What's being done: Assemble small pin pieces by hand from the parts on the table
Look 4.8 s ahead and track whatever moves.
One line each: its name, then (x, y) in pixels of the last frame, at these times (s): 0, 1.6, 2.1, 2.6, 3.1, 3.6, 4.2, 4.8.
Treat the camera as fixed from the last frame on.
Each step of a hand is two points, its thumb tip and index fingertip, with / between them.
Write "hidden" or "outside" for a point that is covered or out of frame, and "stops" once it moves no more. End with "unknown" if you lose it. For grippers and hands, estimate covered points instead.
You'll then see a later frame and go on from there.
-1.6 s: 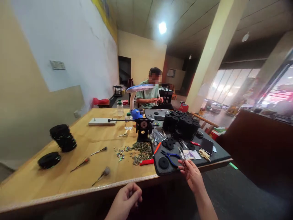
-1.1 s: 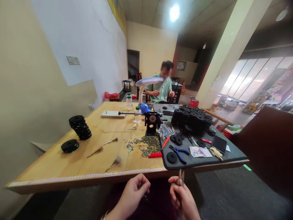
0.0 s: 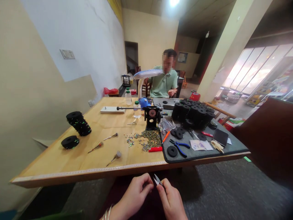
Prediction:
small metal thread snips: (158, 180) (190, 143) (190, 145) stops
right hand: (158, 185)/(159, 193) (193, 144)/(191, 142) (175, 155)/(172, 152) (138, 174)/(141, 179) (132, 165)/(131, 169) (125, 165)/(124, 169) (121, 164)/(121, 168) (116, 165)/(116, 168)

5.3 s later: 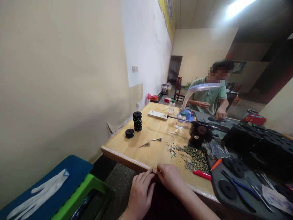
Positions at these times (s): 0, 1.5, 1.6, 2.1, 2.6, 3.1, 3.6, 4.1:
thin line with small beads and pin: hidden hidden hidden (175, 189) (189, 198) (197, 203) (196, 201) (201, 208)
left hand: (152, 183)/(156, 176) (153, 182)/(156, 172) (153, 182)/(155, 172) (174, 189)/(175, 185) (191, 195)/(185, 200) (201, 200)/(194, 205) (200, 198)/(193, 204) (207, 208)/(198, 213)
right hand: (159, 170)/(158, 173) (178, 181)/(177, 183) (177, 181)/(177, 183) (179, 190)/(178, 191) (198, 198)/(190, 199) (198, 208)/(197, 212) (200, 211)/(199, 216) (208, 208)/(199, 204)

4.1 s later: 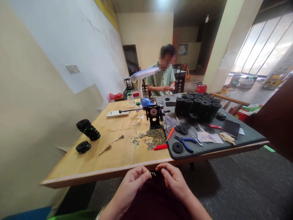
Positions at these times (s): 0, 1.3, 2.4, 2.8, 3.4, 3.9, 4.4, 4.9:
right hand: (161, 169)/(157, 170) (157, 179)/(153, 176) (157, 179)/(155, 182) (152, 176)/(154, 178) (153, 177)/(153, 182) (151, 176)/(153, 179) (153, 178)/(153, 183) (151, 175)/(152, 179)

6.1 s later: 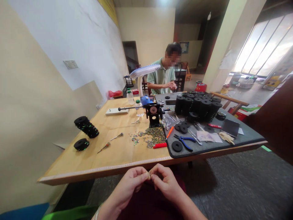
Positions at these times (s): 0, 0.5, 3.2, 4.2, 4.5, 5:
black foam spool: (177, 146) (177, 146) (176, 147) (168, 155) (155, 160) (142, 157)
right hand: (150, 175)/(150, 178) (152, 176)/(151, 180) (177, 145)/(180, 140) (172, 152)/(172, 145) (162, 154)/(160, 148) (151, 161)/(145, 157)

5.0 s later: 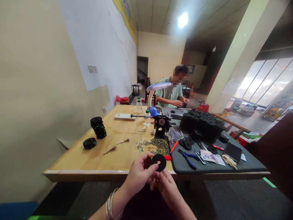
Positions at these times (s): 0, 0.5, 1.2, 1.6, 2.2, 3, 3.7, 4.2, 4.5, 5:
black foam spool: (158, 163) (151, 167) (156, 185) (158, 184) (153, 174) (151, 171) (152, 192) (155, 185) (155, 178) (156, 180)
left hand: (160, 164)/(156, 159) (152, 166)/(152, 161) (155, 183)/(160, 182) (155, 195)/(157, 170) (154, 180)/(154, 167) (154, 175)/(152, 164) (152, 188)/(154, 185) (154, 182)/(154, 181) (157, 180)/(154, 176) (161, 183)/(157, 178)
right hand: (160, 171)/(153, 166) (160, 178)/(160, 185) (162, 180)/(157, 184) unknown

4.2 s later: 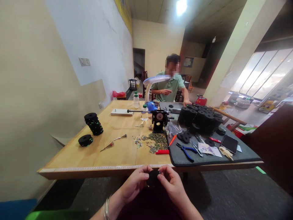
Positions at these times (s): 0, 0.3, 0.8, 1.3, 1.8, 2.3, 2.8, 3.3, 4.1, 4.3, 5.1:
black foam spool: (153, 179) (153, 173) (154, 174) (154, 180) (154, 179) (155, 182) (154, 185) (153, 179) (159, 180) (160, 182) (160, 184)
left hand: (152, 177)/(152, 176) (155, 174)/(152, 171) (159, 177)/(156, 172) (160, 175)/(155, 178) (154, 171)/(154, 175) (156, 174)/(154, 178) (157, 179)/(154, 179) (151, 178)/(155, 164) (159, 183)/(159, 169) (158, 185)/(160, 167) (161, 183)/(159, 175)
right hand: (158, 174)/(159, 175) (156, 176)/(155, 174) (159, 178)/(156, 178) (157, 181)/(156, 182) (160, 176)/(159, 179) (159, 180)/(154, 178) (158, 182)/(154, 183) (161, 176)/(162, 183) (164, 171)/(162, 176) (164, 173)/(162, 177) (161, 177)/(160, 181)

